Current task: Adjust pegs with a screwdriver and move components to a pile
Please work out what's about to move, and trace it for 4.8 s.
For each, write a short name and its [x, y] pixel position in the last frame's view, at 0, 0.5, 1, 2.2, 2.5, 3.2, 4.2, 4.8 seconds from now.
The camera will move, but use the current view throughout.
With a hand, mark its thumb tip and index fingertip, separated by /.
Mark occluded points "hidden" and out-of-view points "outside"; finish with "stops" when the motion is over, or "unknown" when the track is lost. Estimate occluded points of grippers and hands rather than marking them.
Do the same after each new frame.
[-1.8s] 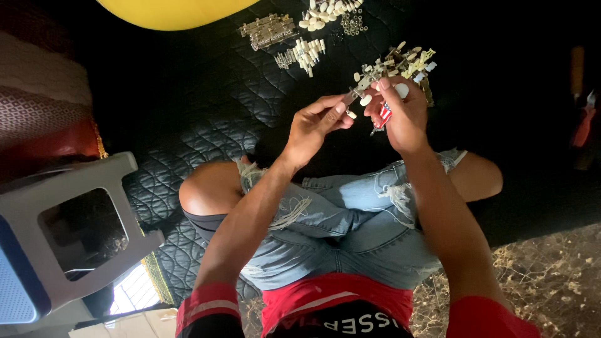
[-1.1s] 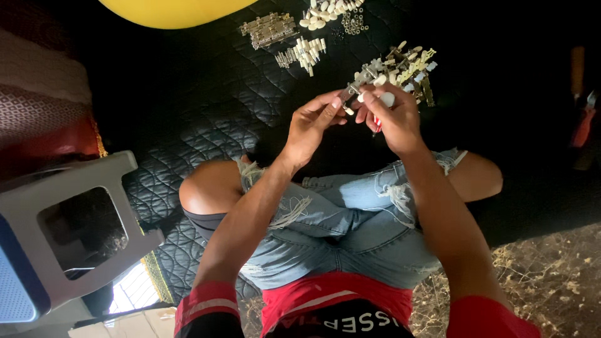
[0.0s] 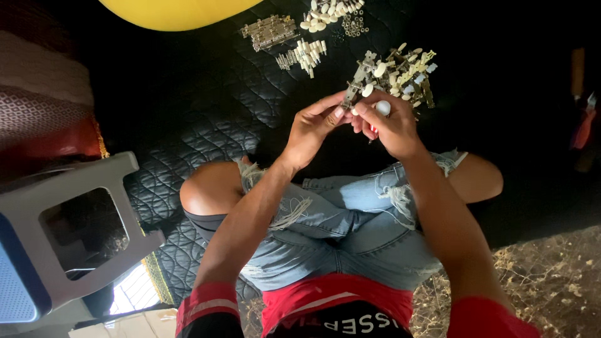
metal guitar tuner strip with three white pegs: [358, 82] [353, 84] [345, 89] [335, 79] stops
screwdriver with American flag handle: [380, 114] [380, 113] [380, 114] [397, 101] [395, 102] [389, 113] stops
left hand: [342, 111]/[346, 94] [335, 107]/[341, 90] [334, 110]/[343, 88] [333, 107]/[331, 80] stops
right hand: [359, 106]/[356, 109] [358, 109]/[356, 111] [360, 111]/[356, 112] [430, 91]/[416, 85] [425, 94]/[410, 87] [402, 111]/[402, 103] [403, 113]/[404, 103] [403, 116]/[405, 105]

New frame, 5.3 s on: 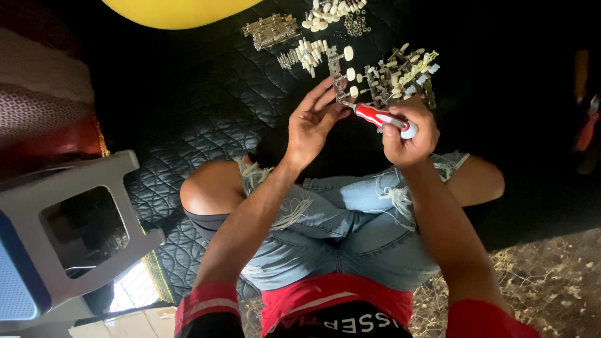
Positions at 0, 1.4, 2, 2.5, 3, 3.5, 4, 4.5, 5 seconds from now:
metal guitar tuner strip with three white pegs: [337, 77] [312, 63] [332, 72] [348, 76] [332, 89] [318, 101] [307, 99] [302, 99] [316, 105]
screwdriver with American flag handle: [382, 118] [365, 103] [375, 111] [387, 111] [366, 121] [354, 128] [354, 127] [380, 121] [382, 122]
left hand: [339, 107]/[333, 76] [313, 92]/[304, 65] [336, 100]/[327, 69] [336, 104]/[338, 81] [328, 104]/[319, 78] [306, 104]/[317, 104] [290, 92]/[311, 98] [280, 86]/[310, 91] [303, 91]/[318, 101]
right hand: [392, 127]/[398, 112] [371, 112]/[372, 98] [349, 105]/[358, 101] [358, 106]/[373, 106] [342, 121]/[353, 118] [328, 132]/[340, 130] [335, 121]/[337, 127] [393, 113]/[379, 107] [395, 119]/[387, 110]

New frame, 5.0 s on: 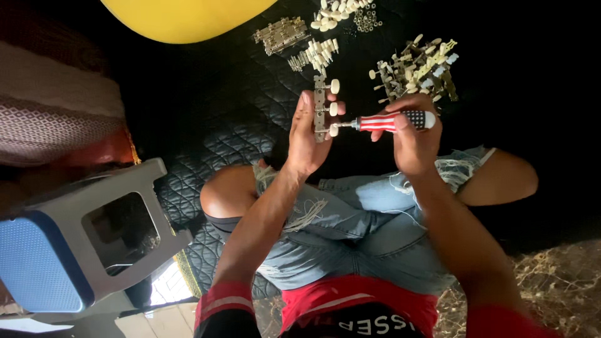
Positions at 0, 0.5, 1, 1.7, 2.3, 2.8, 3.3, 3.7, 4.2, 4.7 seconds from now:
metal guitar tuner strip with three white pegs: [320, 109] [319, 106] [318, 104] [323, 98] [320, 98] [318, 98] [316, 99] [307, 98] stops
screwdriver with American flag handle: [389, 122] [372, 128] [369, 128] [365, 125] [359, 128] [355, 130] [351, 136] [343, 140] stops
left hand: [307, 96]/[323, 104] [302, 95]/[317, 100] [308, 99]/[317, 98] [303, 94]/[326, 77] [298, 92]/[321, 82] [299, 96]/[320, 85] [300, 98]/[315, 84] [295, 101]/[307, 80] [298, 103]/[308, 79] [299, 106]/[308, 82]
right hand: [401, 118]/[395, 109] [377, 127]/[376, 117] [376, 129]/[373, 117] [371, 129]/[370, 114] [363, 134]/[364, 115] [356, 136]/[358, 116] [350, 142]/[357, 122] [330, 147]/[337, 128] [355, 137]/[349, 123] [353, 140]/[348, 129]

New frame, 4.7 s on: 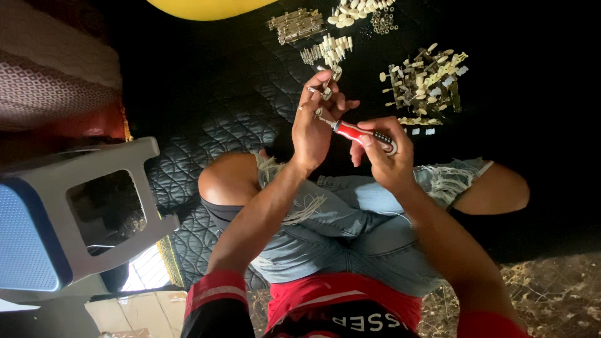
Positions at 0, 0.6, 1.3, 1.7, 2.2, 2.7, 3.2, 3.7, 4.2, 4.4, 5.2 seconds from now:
screwdriver with American flag handle: [362, 136] [360, 141] [358, 145] [363, 133] [364, 129] [368, 125] [363, 131] stops
left hand: [317, 97]/[330, 73] [316, 99]/[330, 76] [318, 99]/[332, 78] [319, 97]/[331, 75] [317, 96]/[330, 74] [291, 95]/[332, 72] [302, 92]/[329, 72] [313, 90]/[338, 73] stops
right hand: [368, 137]/[363, 126] [364, 141]/[361, 132] [352, 155]/[357, 134] [358, 139]/[375, 124] [369, 133]/[380, 113] [378, 132]/[384, 113] [375, 134]/[377, 116] [370, 134]/[380, 115] [368, 137]/[379, 116] [363, 140]/[375, 117] [369, 132]/[379, 113]

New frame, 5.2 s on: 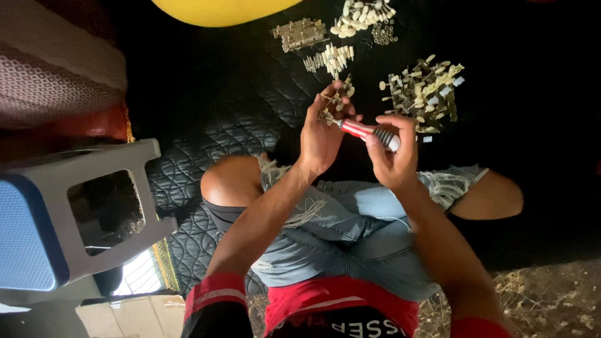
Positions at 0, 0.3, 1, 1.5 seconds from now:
metal guitar tuner strip with three white pegs: [337, 99] [336, 99] [346, 101] [351, 101]
screwdriver with American flag handle: [367, 132] [364, 134] [395, 129] [395, 127]
left hand: [319, 98]/[340, 84] [318, 96]/[339, 81] [332, 98]/[350, 87] [333, 95]/[358, 84]
right hand: [372, 137]/[382, 119] [365, 141]/[376, 121] [404, 130]/[410, 116] [401, 130]/[420, 116]

